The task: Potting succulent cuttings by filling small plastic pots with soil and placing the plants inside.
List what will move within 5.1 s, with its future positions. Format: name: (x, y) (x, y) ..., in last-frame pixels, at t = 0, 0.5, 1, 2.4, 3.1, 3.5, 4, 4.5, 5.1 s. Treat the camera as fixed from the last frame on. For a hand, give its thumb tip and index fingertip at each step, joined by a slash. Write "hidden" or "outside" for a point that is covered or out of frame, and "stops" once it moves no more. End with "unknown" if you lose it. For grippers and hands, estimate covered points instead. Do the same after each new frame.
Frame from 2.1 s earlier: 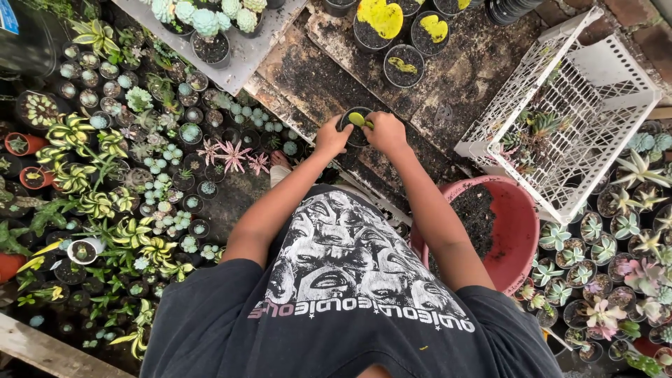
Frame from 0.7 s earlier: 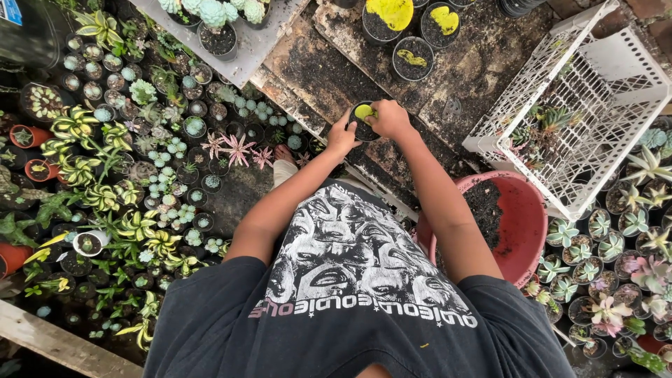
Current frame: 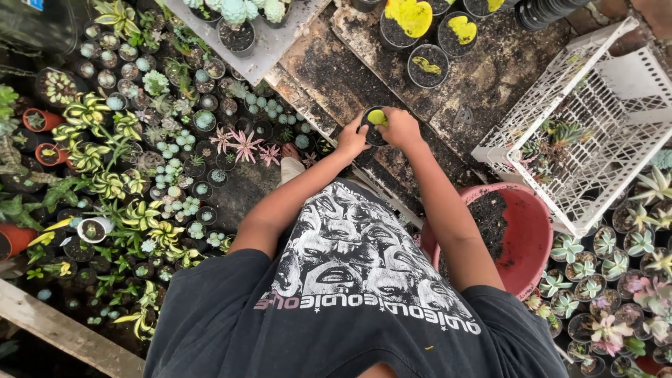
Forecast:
small black pot with heart-shaped leaf cutting: (376, 125) (375, 126) (385, 128) (503, 33) stops
left hand: (365, 125)/(361, 112) (365, 124)/(362, 111) (371, 125)/(371, 114) (388, 102)/(381, 96) (415, 100)/(411, 102) (442, 40)/(455, 14) (412, 9)/(416, 13) (418, 28)/(420, 33) (417, 71)/(407, 67)
right hand: (378, 128)/(383, 116) (377, 125)/(382, 119) (399, 129)/(413, 115) (526, 40)/(517, 46) (549, 30)/(549, 33) (468, 41)/(483, 10) outside outside outside

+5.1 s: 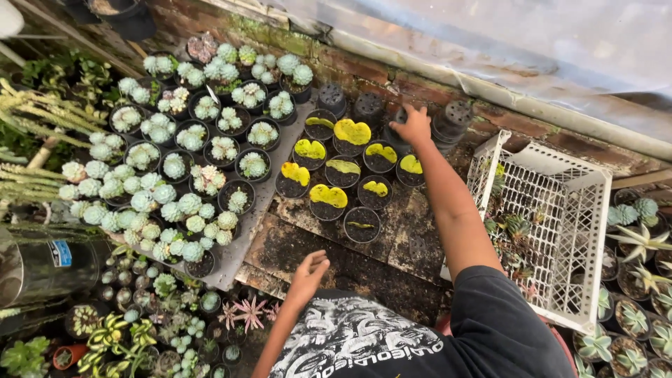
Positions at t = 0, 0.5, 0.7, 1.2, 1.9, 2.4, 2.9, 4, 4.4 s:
stack of black plastic pots: (400, 128) (404, 111) (386, 158) (358, 263) (364, 265) (338, 307) (338, 297) (356, 281) (340, 260)
empty black plastic pot: hidden hidden hidden hidden hidden (375, 253) (405, 245) (391, 262) (391, 262)
left hand: (329, 260)/(326, 252) (327, 250)/(320, 239) (342, 236)/(319, 207) (358, 293)/(331, 219) (347, 262)/(328, 228) (308, 276)/(338, 285) (311, 283)/(340, 283) (350, 284)/(326, 248) (330, 269)/(320, 248)
right hand: (392, 123)/(405, 104) (414, 112)/(438, 97) (417, 163)/(435, 149) (396, 264)/(405, 236) (398, 267)/(410, 252) (393, 249)/(387, 238) (385, 253)/(422, 237) (374, 287)/(398, 257) (413, 269)/(440, 249)

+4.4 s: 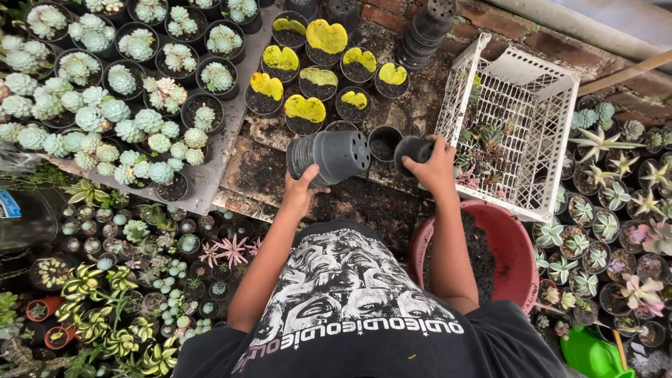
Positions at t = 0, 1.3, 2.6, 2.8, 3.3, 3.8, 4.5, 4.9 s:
stack of black plastic pots: (328, 156) (333, 161) (352, 169) (353, 172) (351, 170) (352, 170) (336, 171) (342, 174)
empty black plastic pot: hidden (404, 155) (420, 174) (424, 167) (418, 160) (418, 162) hidden hidden
left hand: (318, 166)/(304, 152) (330, 171)/(313, 147) (346, 178)/(329, 143) (347, 180)/(335, 148) (344, 178)/(329, 146) (351, 176)/(328, 141) (306, 156)/(341, 164) (315, 160)/(342, 166)
right hand: (401, 162)/(427, 141) (388, 159)/(414, 139) (446, 174)/(428, 173) (458, 171)/(434, 169) (438, 165)/(425, 175) (375, 165)/(381, 149) (408, 161)/(434, 133) (406, 167)/(422, 134)

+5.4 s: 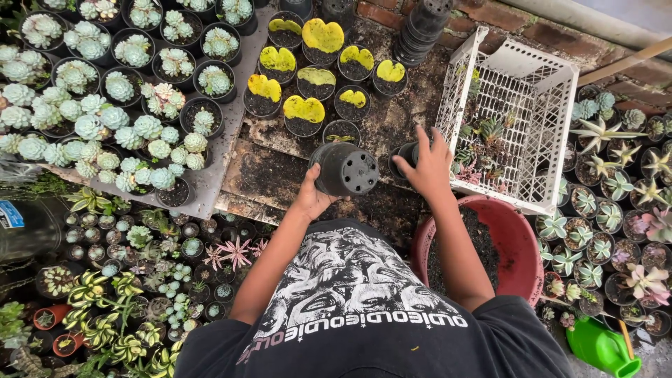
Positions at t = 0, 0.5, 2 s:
stack of black plastic pots: (344, 169) (391, 115) (438, 76)
empty black plastic pot: (411, 156) (429, 155) (429, 155)
left hand: (316, 157)/(345, 161) (369, 160)/(344, 126) (401, 174)/(393, 158)
right hand: (393, 165)/(418, 127) (389, 116)/(429, 95) (427, 85)/(453, 53)

